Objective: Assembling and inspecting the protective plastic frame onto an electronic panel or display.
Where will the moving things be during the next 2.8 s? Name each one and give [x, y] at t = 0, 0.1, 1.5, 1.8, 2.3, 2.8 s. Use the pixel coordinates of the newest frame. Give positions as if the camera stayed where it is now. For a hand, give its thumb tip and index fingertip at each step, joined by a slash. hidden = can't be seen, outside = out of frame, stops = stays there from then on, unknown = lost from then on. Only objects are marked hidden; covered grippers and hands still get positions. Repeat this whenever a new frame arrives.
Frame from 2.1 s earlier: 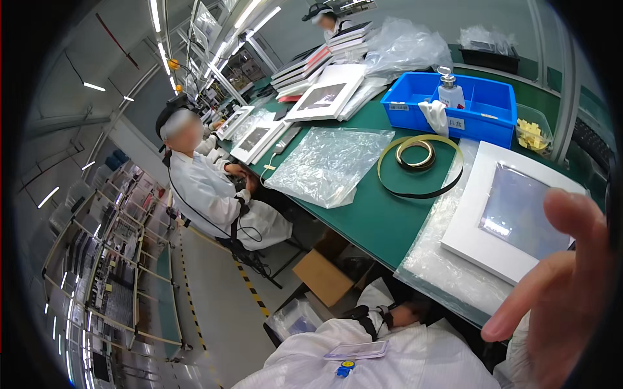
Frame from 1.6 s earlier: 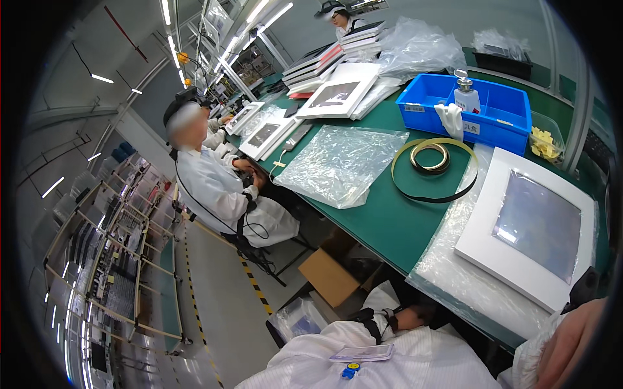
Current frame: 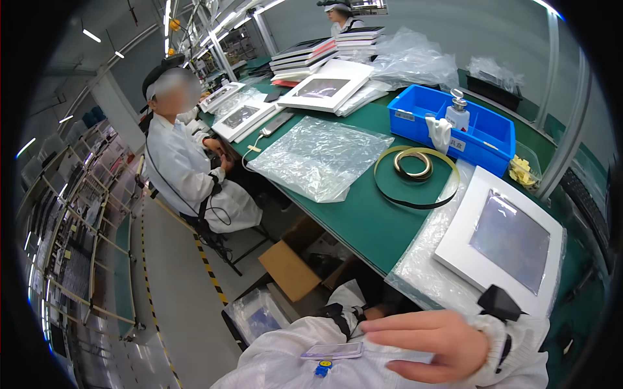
left hand: [391, 320]/[396, 316] [391, 322]/[395, 319] [419, 311]/[421, 316] [397, 319]/[396, 321] [397, 318]/[398, 318] [397, 318]/[399, 315]
right hand: [405, 360]/[391, 329] [368, 359]/[351, 336] [380, 349]/[382, 343] [378, 348]/[382, 342] [380, 348]/[385, 341] [384, 346]/[384, 341]

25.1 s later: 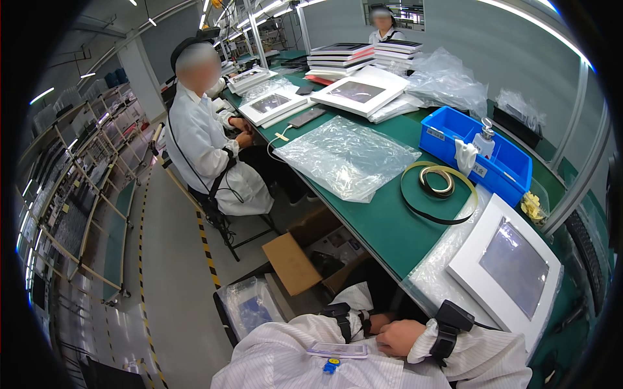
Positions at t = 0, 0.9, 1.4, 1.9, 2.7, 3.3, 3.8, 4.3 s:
left hand: [413, 331]/[407, 330] [415, 335]/[411, 337] [425, 335]/[420, 340] [397, 331]/[392, 336] unknown

